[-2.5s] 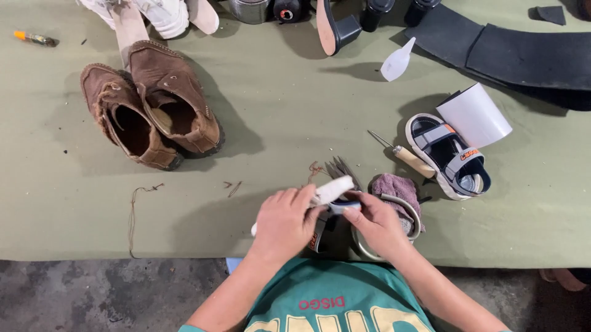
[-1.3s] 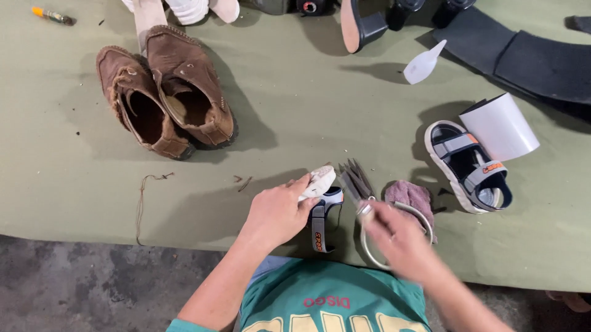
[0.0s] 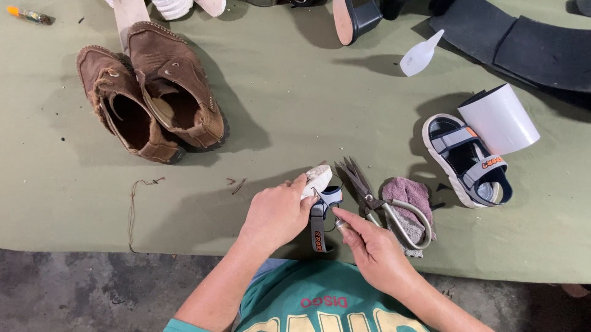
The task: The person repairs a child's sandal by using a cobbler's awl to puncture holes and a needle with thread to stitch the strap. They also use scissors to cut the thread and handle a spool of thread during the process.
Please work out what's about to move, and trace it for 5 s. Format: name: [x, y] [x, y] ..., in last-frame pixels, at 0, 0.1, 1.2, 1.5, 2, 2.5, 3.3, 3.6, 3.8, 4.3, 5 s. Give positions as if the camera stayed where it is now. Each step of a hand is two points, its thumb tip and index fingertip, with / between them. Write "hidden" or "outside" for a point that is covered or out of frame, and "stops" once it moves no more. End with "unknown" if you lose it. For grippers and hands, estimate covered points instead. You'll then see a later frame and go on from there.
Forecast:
wooden-handled awl: [340, 224] [338, 223] [336, 221] [337, 221] [323, 220] [334, 227] [341, 223] [341, 221] [341, 221] [342, 220] [331, 225]
left hand: [310, 198]/[302, 178] [310, 198]/[302, 179] [306, 195]/[292, 201] [306, 195]/[295, 198] [303, 190]/[289, 196] [302, 193]/[292, 198] [305, 195]/[298, 197] [308, 195]/[297, 198] [308, 196]/[296, 200] [309, 196]/[297, 198] [306, 197]/[292, 201]
right hand: [347, 232]/[336, 210] [343, 231]/[331, 210] [338, 220]/[328, 204] [337, 227]/[332, 204] [329, 212]/[318, 195] [341, 215]/[323, 199] [338, 229]/[330, 202] [340, 228]/[332, 201] [339, 229]/[332, 202] [341, 228]/[331, 204] [337, 226]/[325, 206]

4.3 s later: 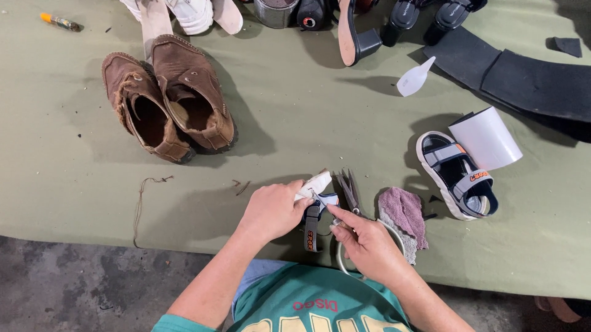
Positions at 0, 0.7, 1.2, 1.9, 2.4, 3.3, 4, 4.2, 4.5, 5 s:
wooden-handled awl: [337, 222] [327, 227] [333, 224] [334, 225] [336, 227] [436, 182] stops
large metal scissors: [356, 212] [356, 212] [356, 212] [356, 212] [356, 212] [377, 233] [441, 251] [426, 262] [369, 237] [362, 212]
left hand: [307, 200]/[295, 201] [303, 200]/[290, 203] [307, 201]/[299, 201] [306, 200]/[298, 197] [307, 201]/[300, 201] [303, 190]/[296, 180] [303, 207]/[298, 191] [308, 197]/[309, 175] [308, 191]/[300, 191] [308, 191]/[301, 187]
right hand: [336, 230]/[327, 208] [332, 230]/[321, 211] [330, 234]/[324, 211] [331, 234]/[327, 209] [336, 234]/[327, 213] [363, 264]/[374, 240] [418, 262]/[439, 241] [401, 272]/[394, 248] [381, 258]/[349, 255] [383, 231]/[355, 258]

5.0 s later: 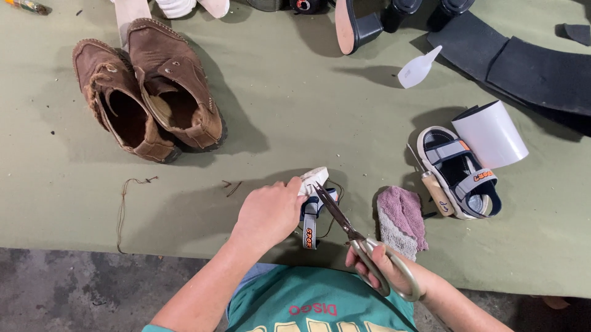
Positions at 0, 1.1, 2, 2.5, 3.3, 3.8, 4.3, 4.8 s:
child's navy sandal with white sole: [310, 201] [313, 201] [314, 199] [312, 198] [314, 196] [311, 196] [298, 181] [304, 187]
large metal scissors: [357, 238] [354, 238] [343, 245] [346, 249] [347, 246] [355, 252] [408, 287] [390, 185]
left hand: [300, 198]/[293, 192] [303, 198]/[292, 196] [302, 200]/[294, 187] [302, 198]/[292, 195] [300, 196]/[296, 188] [302, 195]/[296, 191] [284, 175]/[275, 174] [292, 194]/[297, 166]
right hand: [379, 243]/[349, 267] [377, 241]/[348, 267] [343, 246]/[345, 273] [364, 266]/[335, 269] [335, 249]/[350, 268] [342, 258]/[361, 271] [428, 300]/[409, 288] [386, 204]/[400, 186]

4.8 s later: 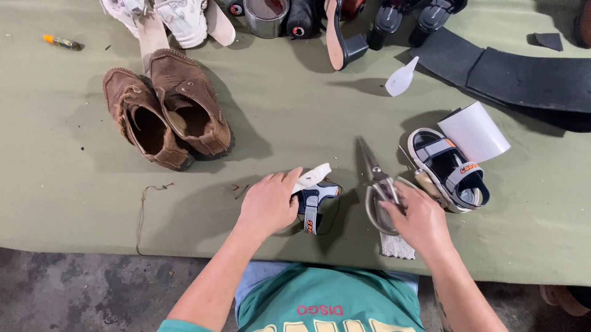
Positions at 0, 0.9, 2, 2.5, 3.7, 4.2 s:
child's navy sandal with white sole: [307, 197] [304, 209] [312, 219] [324, 217] [309, 222] [309, 222]
wooden-handled awl: [422, 178] [418, 188] [348, 216] [352, 224] [420, 202] [418, 195]
long piece of brown thread: [141, 211] [141, 211] [141, 211] [141, 211] [141, 211] [165, 210]
left hand: [294, 199]/[298, 174] [303, 179]/[294, 187] [311, 191]/[304, 191] [318, 186]/[297, 191] [173, 206]/[162, 201] [169, 172]/[170, 183]
right hand: [383, 206]/[395, 189] [414, 203]/[421, 189] [345, 232]/[351, 217] [354, 240]/[352, 215] [417, 215]/[429, 195] [418, 204]/[430, 194]

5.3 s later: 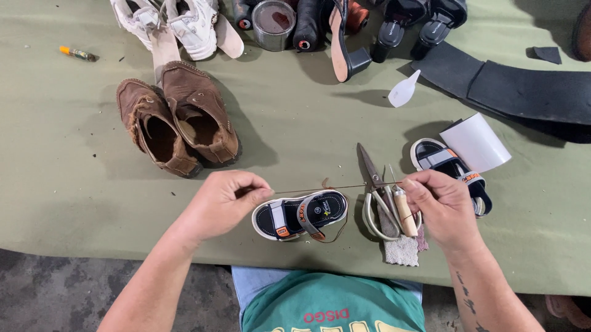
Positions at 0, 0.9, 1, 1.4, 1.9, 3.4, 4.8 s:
child's navy sandal with white sole: [299, 215] [299, 215] [299, 215] [299, 215] [299, 215] [314, 213] [316, 217]
wooden-handled awl: [401, 200] [401, 200] [401, 200] [401, 200] [400, 203] [352, 219] [352, 206]
long piece of brown thread: [332, 187] [310, 202] [323, 202] [334, 200] [294, 186] [301, 183] [305, 185]
left hand: [266, 190]/[272, 195] [290, 201]/[292, 197] [311, 205]/[315, 198] [326, 208]/[327, 214] [287, 177]/[288, 182] [300, 211]/[296, 213] [311, 206]/[310, 206]
right hand: [407, 182]/[400, 189] [334, 207]/[330, 209] [333, 203]/[328, 206] [348, 193]/[343, 197] [388, 220]/[399, 203] [356, 226]/[348, 209] [358, 217]/[345, 204]

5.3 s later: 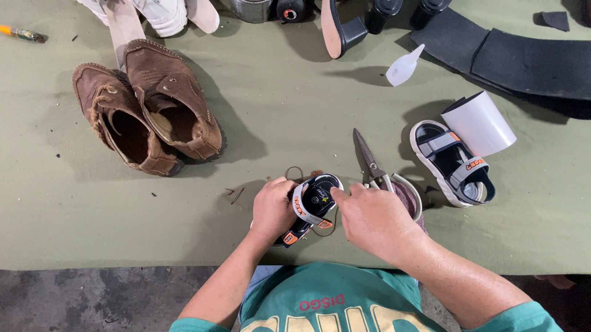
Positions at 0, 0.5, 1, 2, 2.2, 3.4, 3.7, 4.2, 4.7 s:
left hand: [299, 195]/[299, 195] [299, 195]/[300, 195] [300, 195]/[300, 195] [301, 197]/[300, 196] [302, 197]/[301, 197] [305, 201]/[306, 195] [304, 204]/[305, 196] [304, 210]/[301, 203] [305, 209]/[294, 211]
right hand: [349, 208]/[339, 196] [351, 208]/[341, 197] [351, 207]/[342, 195] [351, 206]/[341, 193] [352, 208]/[343, 195] [349, 213]/[342, 199] [347, 216]/[341, 204] [342, 213]/[338, 211] [341, 212]/[334, 213]

